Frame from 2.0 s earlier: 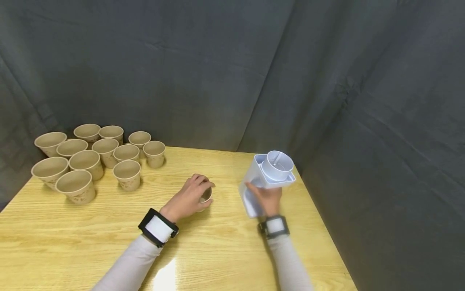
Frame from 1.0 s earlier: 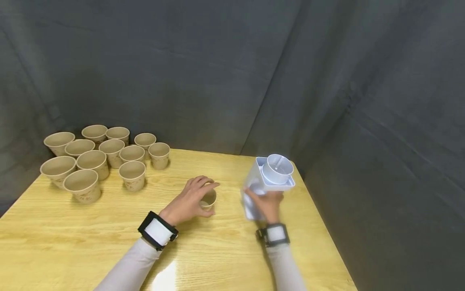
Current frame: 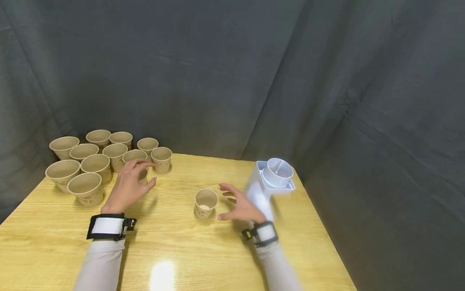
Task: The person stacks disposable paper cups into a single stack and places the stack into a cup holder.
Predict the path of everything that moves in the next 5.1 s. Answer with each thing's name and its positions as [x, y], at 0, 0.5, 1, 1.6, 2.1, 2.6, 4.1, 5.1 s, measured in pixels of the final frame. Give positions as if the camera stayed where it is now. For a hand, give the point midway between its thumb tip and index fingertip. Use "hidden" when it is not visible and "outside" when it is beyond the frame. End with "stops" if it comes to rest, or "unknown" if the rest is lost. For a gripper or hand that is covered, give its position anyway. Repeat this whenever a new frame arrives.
brown paper cup: [139, 174] [139, 176] [139, 176] [141, 176] [156, 177] [171, 176] [200, 195] [207, 201]
left hand: [154, 173] [148, 173] [147, 173] [147, 169] [159, 170] [176, 171] [210, 191] [217, 198]
right hand: [220, 203] [204, 206] stops

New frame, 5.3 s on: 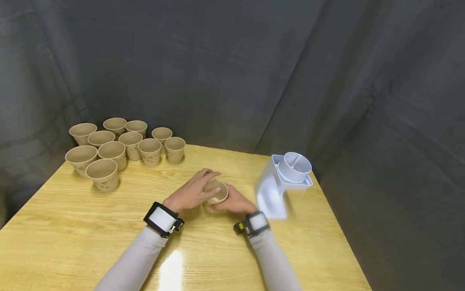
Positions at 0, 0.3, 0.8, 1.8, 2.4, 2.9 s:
brown paper cup: [103, 175] [103, 175] [103, 175] [107, 172] [111, 174] [132, 165]
left hand: [222, 182] [190, 162] [131, 151] [110, 162] [107, 162] [125, 154]

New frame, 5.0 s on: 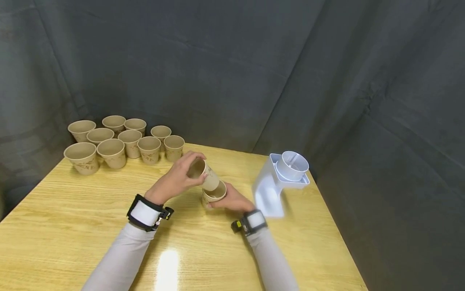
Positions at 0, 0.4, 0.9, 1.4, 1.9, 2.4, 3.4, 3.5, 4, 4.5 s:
brown paper cup: [204, 174] [208, 178] [211, 183] [215, 185] [218, 191] [219, 191] [214, 191] stops
left hand: [207, 168] [213, 172] [220, 178] [225, 181] [225, 186] [226, 188] [183, 154] [182, 152] [185, 145] [186, 149]

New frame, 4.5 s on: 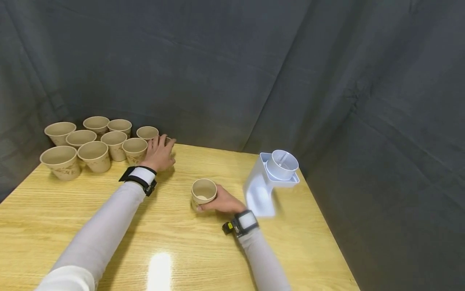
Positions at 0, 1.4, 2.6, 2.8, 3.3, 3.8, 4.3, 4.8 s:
brown paper cup: [166, 148] [164, 168] [163, 185] [167, 181] [180, 176] [191, 179] [193, 177] [199, 181]
left hand: [175, 150] [173, 171] [174, 178] [177, 173] [187, 167] [197, 168] [200, 167] [207, 173]

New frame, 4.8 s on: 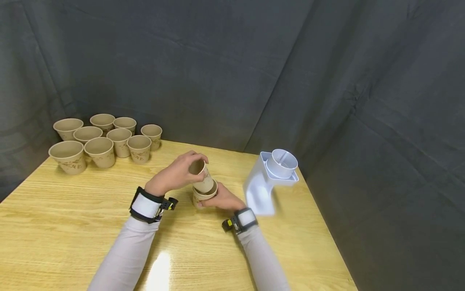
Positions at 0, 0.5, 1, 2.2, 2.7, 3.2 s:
brown paper cup: [201, 175] [205, 180] [209, 186] [205, 187] stops
left hand: [208, 170] [213, 178] [218, 188] [191, 175] [152, 145] [149, 146]

